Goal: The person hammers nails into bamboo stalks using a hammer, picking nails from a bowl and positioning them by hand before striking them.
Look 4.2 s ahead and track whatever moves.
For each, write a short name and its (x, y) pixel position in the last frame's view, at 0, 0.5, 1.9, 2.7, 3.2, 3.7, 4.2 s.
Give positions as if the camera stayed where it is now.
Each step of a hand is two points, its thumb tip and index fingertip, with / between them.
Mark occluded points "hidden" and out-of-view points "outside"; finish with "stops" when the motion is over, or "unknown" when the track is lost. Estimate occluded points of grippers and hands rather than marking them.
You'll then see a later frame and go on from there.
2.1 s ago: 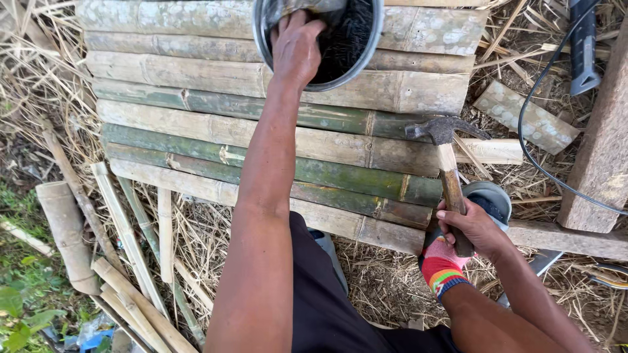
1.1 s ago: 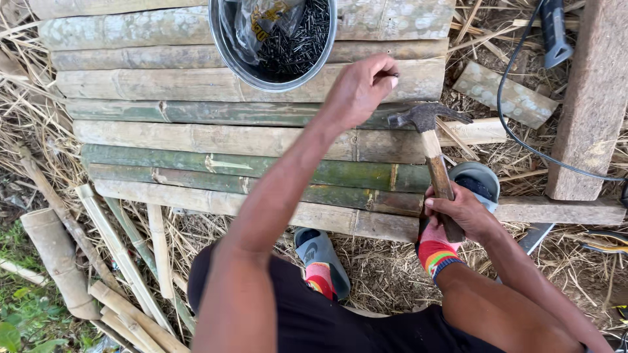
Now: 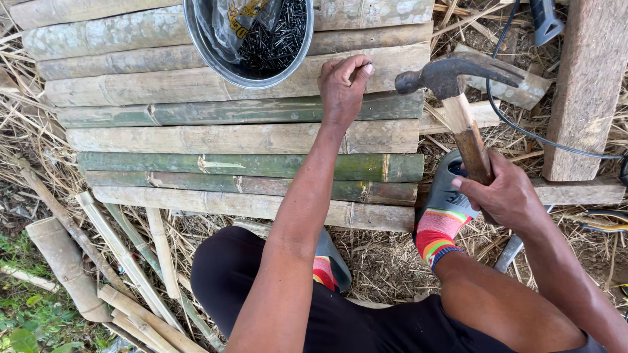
claw hammer with wooden handle: (465, 132) (464, 106) (523, 41) outside (471, 103) (501, 123) (508, 118)
left hand: (372, 68)/(370, 61) (363, 81)/(356, 57) (354, 88)/(335, 57) (352, 83)/(335, 51) (349, 87)/(335, 57) (348, 85)/(332, 53) (347, 83)/(331, 50)
right hand: (455, 183)/(469, 172) (467, 146)/(491, 136) (487, 117)/(511, 110) (563, 94)/(580, 82) (464, 134)/(479, 134) (491, 145)/(493, 153) (503, 153)/(532, 144)

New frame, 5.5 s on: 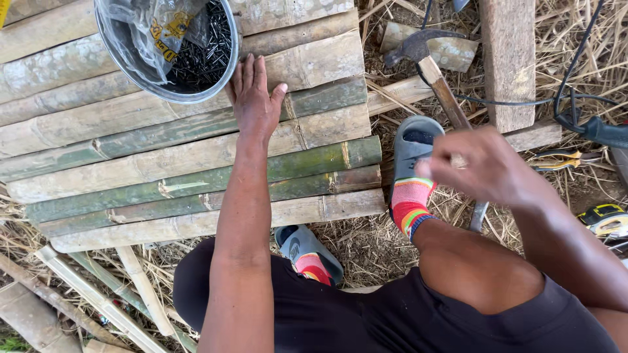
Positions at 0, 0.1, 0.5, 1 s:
left hand: (284, 88)/(259, 58) (284, 89)/(259, 59) (282, 90)/(253, 57) (334, 107)/(327, 83)
right hand: (419, 172)/(443, 174) (412, 139)/(432, 145) (476, 106)/(486, 108) (517, 166)/(519, 185)

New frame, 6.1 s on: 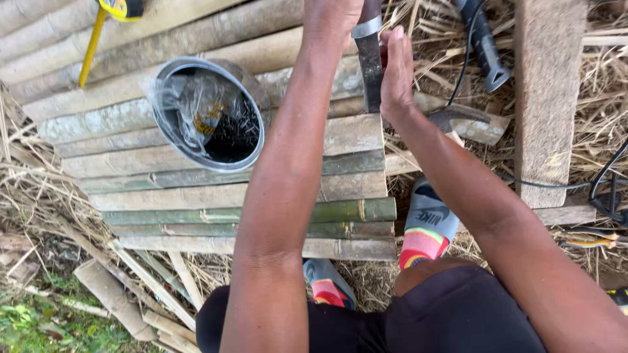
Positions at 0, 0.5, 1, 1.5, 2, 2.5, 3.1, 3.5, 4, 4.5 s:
claw hammer with wooden handle: (455, 137) (455, 137) (455, 137) (471, 156) (468, 158) (481, 206) (425, 170) (404, 156) (413, 195) (413, 164)
machete with brown handle: hidden (338, 110) (329, 180) (306, 210) (320, 187) (322, 150) (323, 158) (336, 120) (332, 121) (313, 153)
right hand: (400, 33)/(381, 43) (406, 64)/(405, 71) (443, 221)/(460, 205) (474, 194)/(497, 183) (468, 209)/(482, 199) (462, 247)/(490, 230) (440, 218)/(458, 211) (427, 206)/(441, 193) (424, 220)/(435, 212) (425, 209)/(443, 200)

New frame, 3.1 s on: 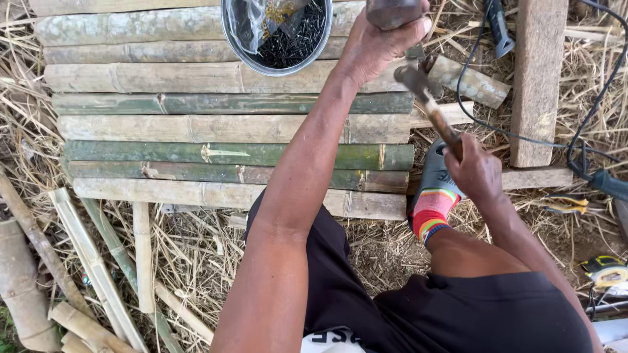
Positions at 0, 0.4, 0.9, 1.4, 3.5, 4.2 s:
claw hammer with wooden handle: (437, 116) (417, 110) (429, 132) (430, 105) (418, 97) (434, 143)
machete with brown handle: (400, 20) (410, 1) (406, 2) (403, 1) (427, 23) (441, 85)
left hand: (425, 30)/(424, 9) (431, 20)/(427, 5) (432, 24)/outside (433, 26)/(431, 1) outside (427, 87)/(424, 81)
right hand: (449, 154)/(463, 149) (434, 151)/(448, 137) (439, 150)/(451, 138) (440, 139)/(456, 131) (416, 133)/(436, 127) (438, 183)/(452, 181)

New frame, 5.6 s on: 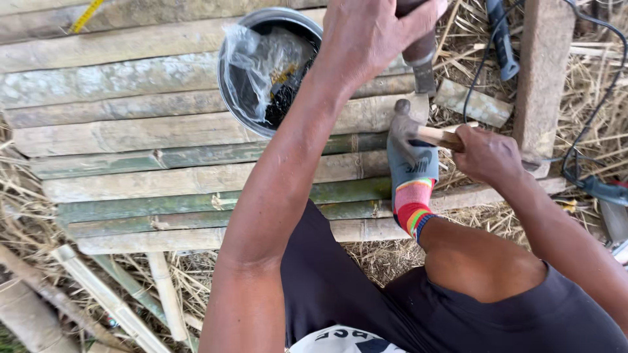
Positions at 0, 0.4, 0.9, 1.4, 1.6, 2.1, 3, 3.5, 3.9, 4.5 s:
claw hammer with wooden handle: (442, 138) (433, 118) (491, 177) (462, 161) (463, 161) (467, 167) (479, 182) stops
machete with brown handle: hidden (433, 36) (501, 122) (485, 160) (488, 165) (491, 158) (497, 96) (477, 154) (481, 184) (481, 180)
right hand: (455, 154)/(465, 142) (429, 139)/(444, 136) (484, 179)/(498, 175) (503, 177)/(501, 173) (516, 177)/(507, 172) (541, 172)/(523, 166) (492, 134)/(496, 118) (505, 153)/(507, 129) (503, 195)/(514, 168) (491, 190)/(489, 172)

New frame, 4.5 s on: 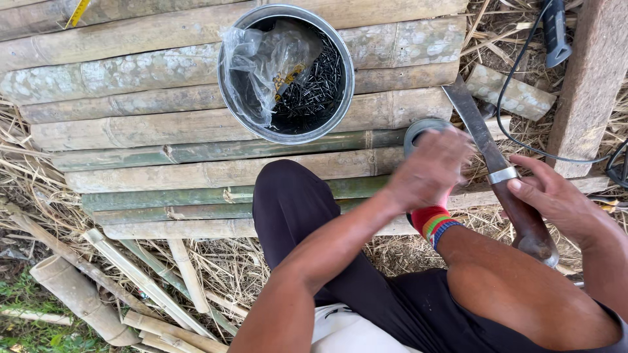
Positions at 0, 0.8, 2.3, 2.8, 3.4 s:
machete with brown handle: (500, 172) (500, 170) (561, 186) (511, 200) (454, 216)
left hand: (460, 178)/(468, 146) (383, 130)/(366, 93) (388, 123)/(371, 82) (383, 118)/(368, 82) (382, 217)/(381, 194)
right hand: (511, 184)/(511, 162) (494, 192)/(504, 170) (508, 192)/(524, 165) (441, 185)/(452, 165) (435, 232)/(465, 218)

